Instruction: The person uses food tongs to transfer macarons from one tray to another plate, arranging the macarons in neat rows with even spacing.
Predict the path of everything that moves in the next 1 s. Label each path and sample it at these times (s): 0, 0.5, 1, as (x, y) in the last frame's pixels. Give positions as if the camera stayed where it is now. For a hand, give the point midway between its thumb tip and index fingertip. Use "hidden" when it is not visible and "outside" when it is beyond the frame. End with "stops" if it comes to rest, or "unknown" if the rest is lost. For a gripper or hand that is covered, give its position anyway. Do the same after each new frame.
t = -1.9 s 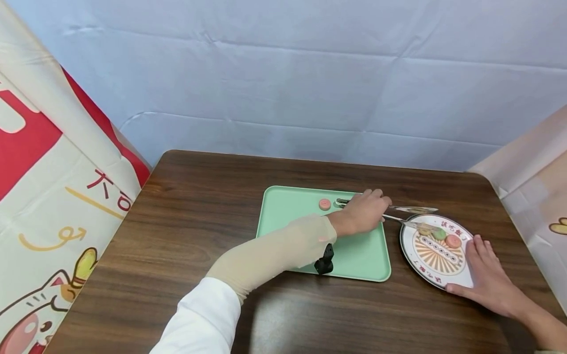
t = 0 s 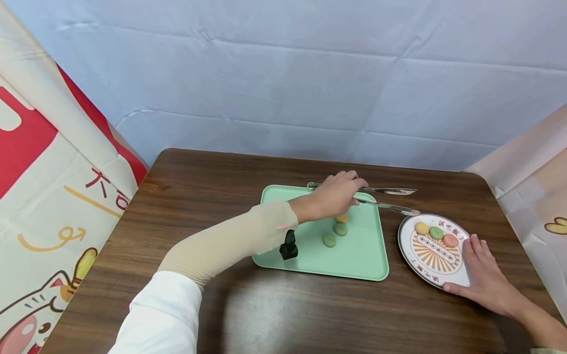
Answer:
metal food tongs: (363, 193) (355, 193) (345, 192)
left hand: (370, 196) (361, 195) (351, 194)

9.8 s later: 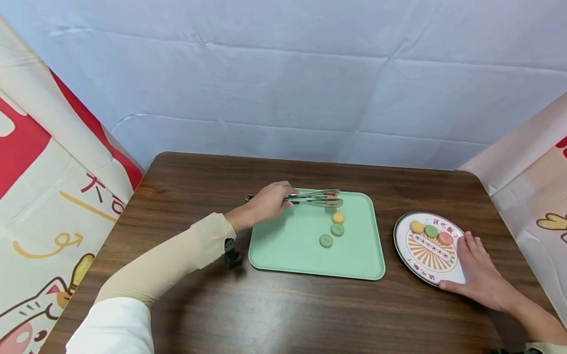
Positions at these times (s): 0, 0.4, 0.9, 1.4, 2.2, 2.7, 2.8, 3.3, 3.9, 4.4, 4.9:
metal food tongs: (295, 198) (300, 198) (310, 198) (321, 201) (339, 203) (351, 207) (354, 208) (366, 211) (383, 217) (397, 225) (403, 231)
pink macaron: (331, 198) (336, 198) (348, 198) (359, 201) (379, 206) (392, 209) (396, 211) (407, 214) (424, 221) (436, 229) (442, 238)
left hand: (303, 199) (308, 199) (318, 200) (328, 203) (345, 205) (357, 208) (361, 210) (372, 212) (388, 219) (399, 228) (403, 232)

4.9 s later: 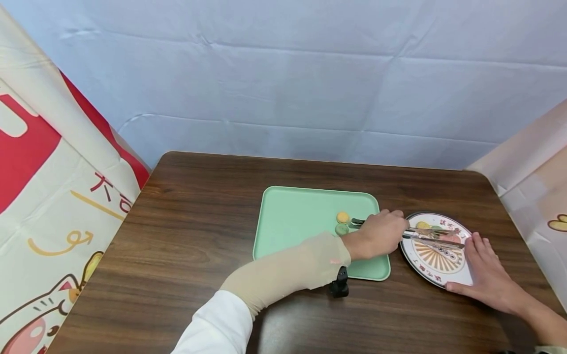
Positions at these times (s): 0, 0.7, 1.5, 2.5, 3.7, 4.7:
pink macaron: (449, 239) (452, 251) stops
left hand: (409, 233) (411, 244) (417, 243) (417, 243) (419, 241) (421, 240)

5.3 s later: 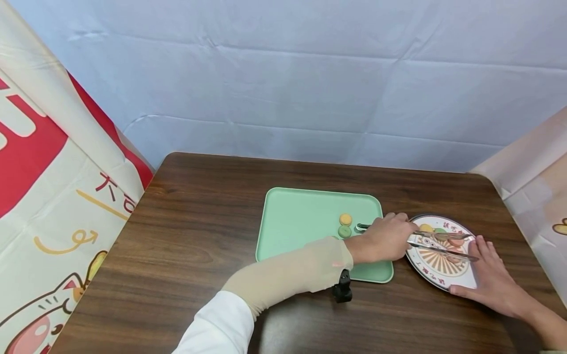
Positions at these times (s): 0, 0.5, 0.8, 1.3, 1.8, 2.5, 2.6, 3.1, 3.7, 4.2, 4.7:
metal food tongs: (416, 238) (413, 236) (408, 236) (398, 234) (386, 232) (369, 229) (367, 228) (356, 226) (343, 226) (329, 226) (315, 226)
left hand: (422, 239) (418, 238) (414, 239) (403, 237) (392, 234) (375, 230) (372, 230) (362, 228) (351, 227) (337, 226) (325, 226)

